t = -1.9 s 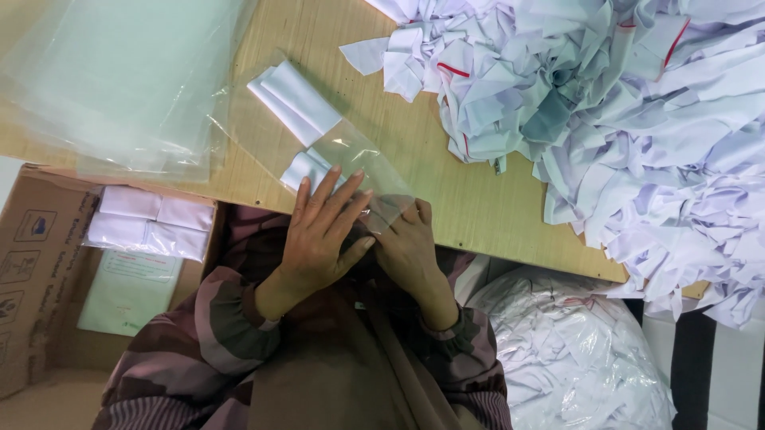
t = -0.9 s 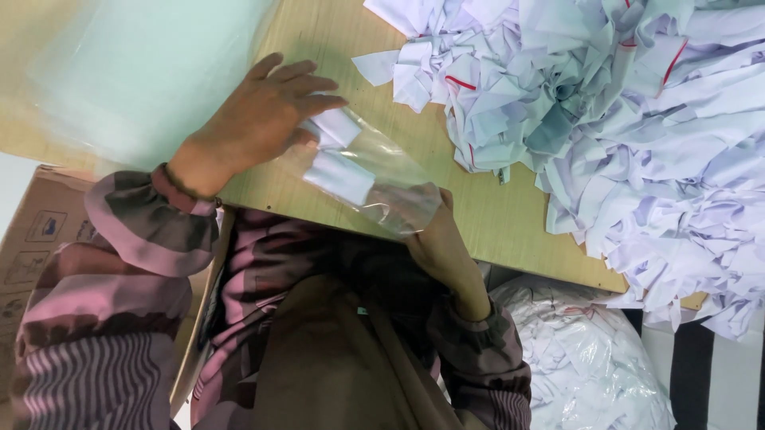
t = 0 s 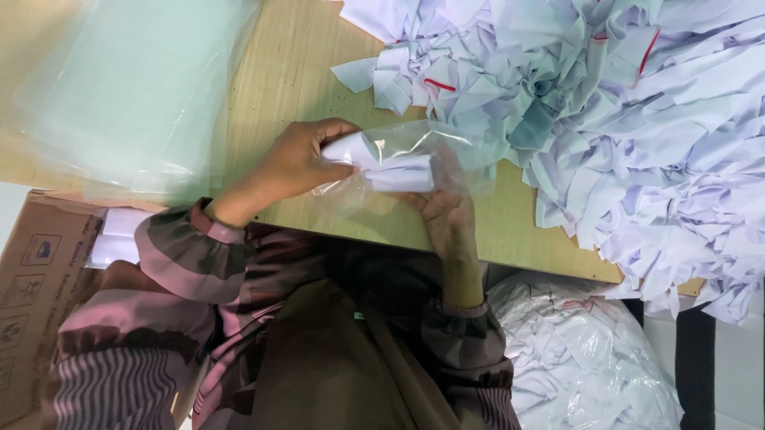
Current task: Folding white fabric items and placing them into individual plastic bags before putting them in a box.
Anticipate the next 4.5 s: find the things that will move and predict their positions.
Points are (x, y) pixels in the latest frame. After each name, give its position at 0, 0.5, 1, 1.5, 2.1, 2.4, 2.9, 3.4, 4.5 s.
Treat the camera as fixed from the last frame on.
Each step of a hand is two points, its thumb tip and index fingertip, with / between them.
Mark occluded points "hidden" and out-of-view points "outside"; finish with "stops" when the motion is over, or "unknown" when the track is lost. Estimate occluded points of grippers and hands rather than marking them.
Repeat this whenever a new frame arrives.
clear plastic bag with folded white fabric: (392, 162) (411, 98) (408, 87) (402, 95) (396, 89) (394, 92) (383, 65) (385, 88) (275, 61)
left hand: (358, 170)/(366, 143) (389, 129)/(388, 110) (397, 120)/(393, 104) (397, 112)/(397, 98) (379, 116)/(383, 100) (396, 119)/(393, 96) (379, 76)/(382, 63) (362, 123)/(371, 70) (346, 106)/(347, 57)
right hand: (467, 217)/(441, 142) (423, 87)/(430, 65) (426, 73)/(433, 59) (426, 89)/(423, 87) (405, 76)/(420, 65) (402, 82)/(426, 69) (406, 63)/(411, 53) (485, 45)/(485, 37) (427, 109)/(429, 68)

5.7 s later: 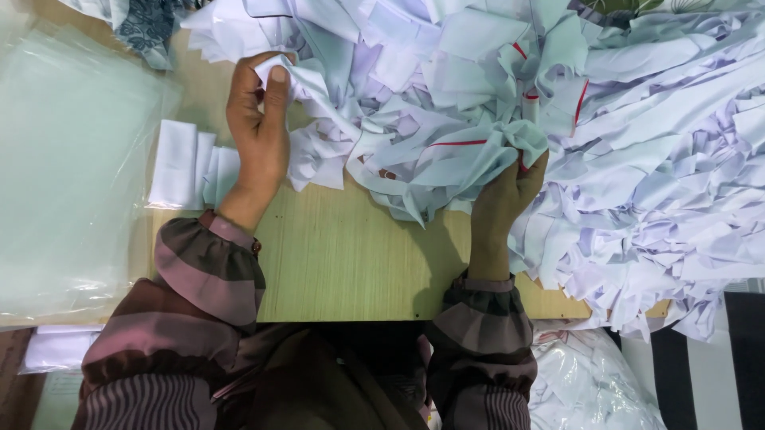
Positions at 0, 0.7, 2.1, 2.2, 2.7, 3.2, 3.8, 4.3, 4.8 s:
long white fabric piece: hidden hidden (360, 96) (353, 99) (347, 109) (351, 120) (311, 134) (316, 271) (314, 275)
white fabric scrap with red edge: (457, 146) (339, 195) hidden hidden hidden (327, 184) stops
left hand: (277, 73)/(289, 62) (351, 140)/(344, 98) (389, 166)/(389, 171) (377, 156)/(367, 190) (370, 130)/(378, 123) (366, 121)/(365, 112) (226, 93)/(211, 59) (203, 264)/(167, 206) (198, 262)/(167, 210)
right hand: (508, 152)/(512, 148) (385, 179)/(388, 157) (442, 172)/(441, 167) (427, 188)/(432, 180) (397, 222)/(390, 175) (387, 195)/(394, 193) (442, 192)/(442, 187) (443, 262)/(447, 241) (316, 326)/(338, 257)

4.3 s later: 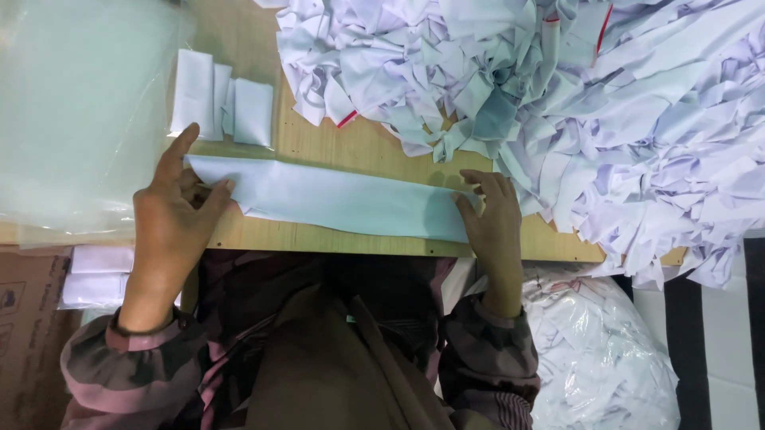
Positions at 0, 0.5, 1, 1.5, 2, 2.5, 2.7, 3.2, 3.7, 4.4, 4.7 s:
long white fabric piece: (335, 198) (332, 203) (336, 205) (339, 200) (342, 182) (338, 178) (337, 179) (339, 206) stops
left hand: (226, 186)/(190, 126) (221, 188)/(189, 131) (272, 221)/(272, 201) (266, 199)/(265, 198) (269, 144)/(275, 126) (311, 215)/(304, 210) (313, 218)/(298, 223) (280, 191)/(276, 171) (293, 204)/(288, 200) (283, 171)/(280, 157) (271, 157)/(267, 150)
right hand: (459, 195)/(462, 175) (335, 254)/(355, 187) (467, 239)/(465, 222) (483, 216)/(479, 215) (475, 178)/(475, 169) (424, 233)/(432, 215) (428, 232)/(431, 226) (453, 195)/(454, 180) (437, 212)/(440, 204) (459, 186)/(457, 174) (455, 178)/(459, 175)

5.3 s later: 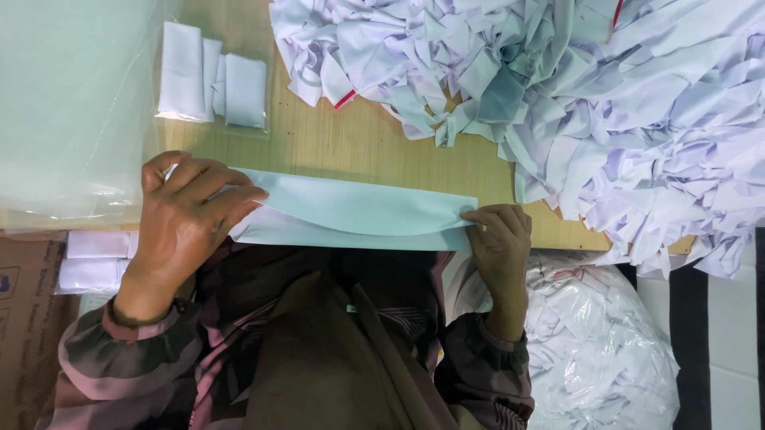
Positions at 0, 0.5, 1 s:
left hand: (262, 186)/(258, 196) (279, 220)/(275, 188) (340, 232)/(336, 180)
right hand: (466, 219)/(464, 215) (469, 221)/(465, 203) (328, 255)/(356, 187)

